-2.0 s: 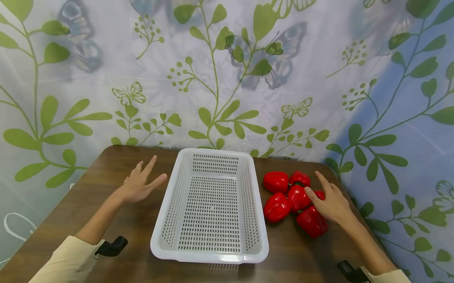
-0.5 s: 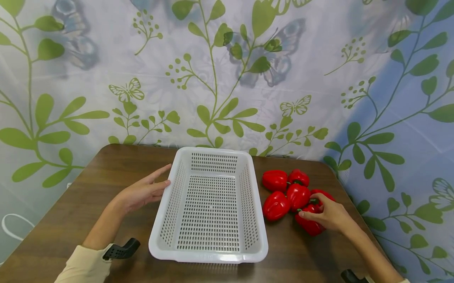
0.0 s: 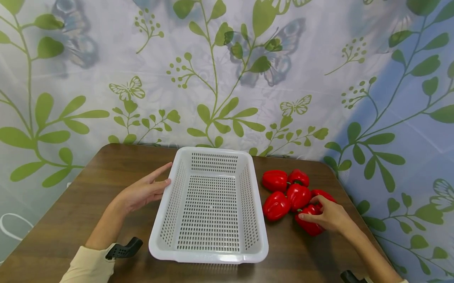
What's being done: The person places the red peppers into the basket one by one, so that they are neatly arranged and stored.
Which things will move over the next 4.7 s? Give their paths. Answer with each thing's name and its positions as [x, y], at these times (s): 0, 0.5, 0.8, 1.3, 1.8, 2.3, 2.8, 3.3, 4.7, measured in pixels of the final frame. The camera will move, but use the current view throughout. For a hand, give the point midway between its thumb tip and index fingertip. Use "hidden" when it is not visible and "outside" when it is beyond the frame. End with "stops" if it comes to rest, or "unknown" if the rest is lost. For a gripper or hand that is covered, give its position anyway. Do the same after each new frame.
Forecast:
red bell pepper: [310, 220] [310, 221] [311, 222] [315, 220] [315, 209] [299, 185] [275, 170] [253, 162] [197, 166]
right hand: [310, 210] [310, 212] [311, 214] [315, 212] [316, 199] [304, 179] [283, 164] [260, 156] [202, 161]

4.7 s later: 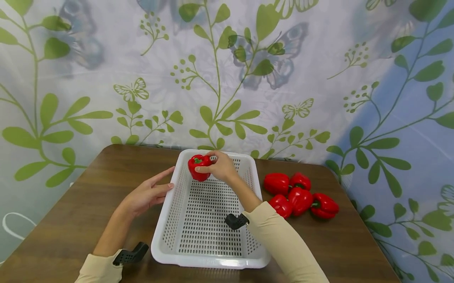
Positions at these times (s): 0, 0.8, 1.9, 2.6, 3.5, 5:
red bell pepper: [200, 167] [199, 173] stops
right hand: [204, 162] [203, 168] [202, 172] [204, 172] [204, 169] [256, 158]

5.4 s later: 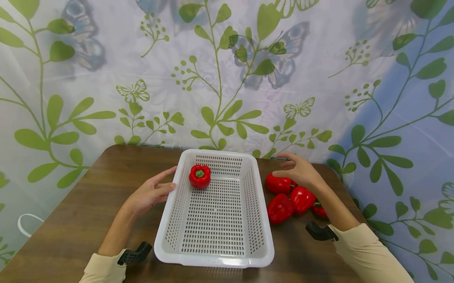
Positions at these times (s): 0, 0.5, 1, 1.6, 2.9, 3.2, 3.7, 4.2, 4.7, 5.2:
red bell pepper: [321, 210] [321, 210] [321, 210] [321, 210] [326, 202] [327, 204] [328, 202] [331, 197] [325, 184] [304, 168]
right hand: [279, 164] [304, 171] [318, 182] [326, 196] [328, 201] [331, 200] [332, 197] [334, 193] [327, 179] [308, 162]

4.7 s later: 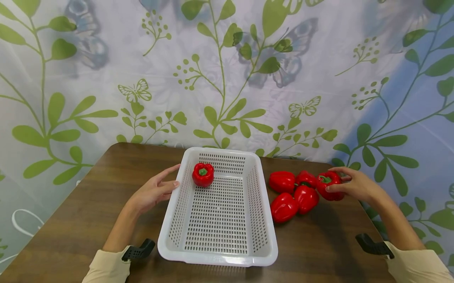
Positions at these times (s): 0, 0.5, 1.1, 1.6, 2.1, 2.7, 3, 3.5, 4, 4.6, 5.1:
red bell pepper: [331, 186] [310, 169] [278, 152] [250, 147] [236, 159] [235, 171] [233, 173] [231, 174] [231, 176] stops
right hand: [332, 179] [313, 162] [282, 144] [254, 140] [238, 152] [238, 166] [236, 169] [234, 170] stops

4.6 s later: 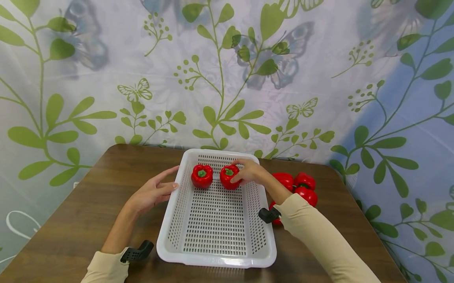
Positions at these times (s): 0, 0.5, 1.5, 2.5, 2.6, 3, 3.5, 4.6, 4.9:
right hand: [235, 173] [234, 174] [234, 175] [251, 161] [255, 161] [274, 163] [288, 173] [287, 199] [286, 201]

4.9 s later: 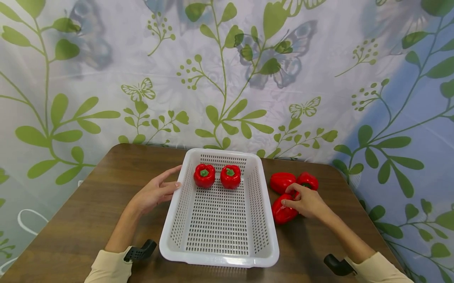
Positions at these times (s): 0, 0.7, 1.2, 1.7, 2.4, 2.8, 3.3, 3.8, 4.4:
red bell pepper: [284, 209] [285, 210] [285, 212] [284, 212] [285, 202] [285, 194] [283, 188] [281, 176] [263, 163]
right hand: [289, 200] [287, 200] [286, 199] [284, 201] [287, 193] [289, 189] [287, 187] [285, 173] [269, 160]

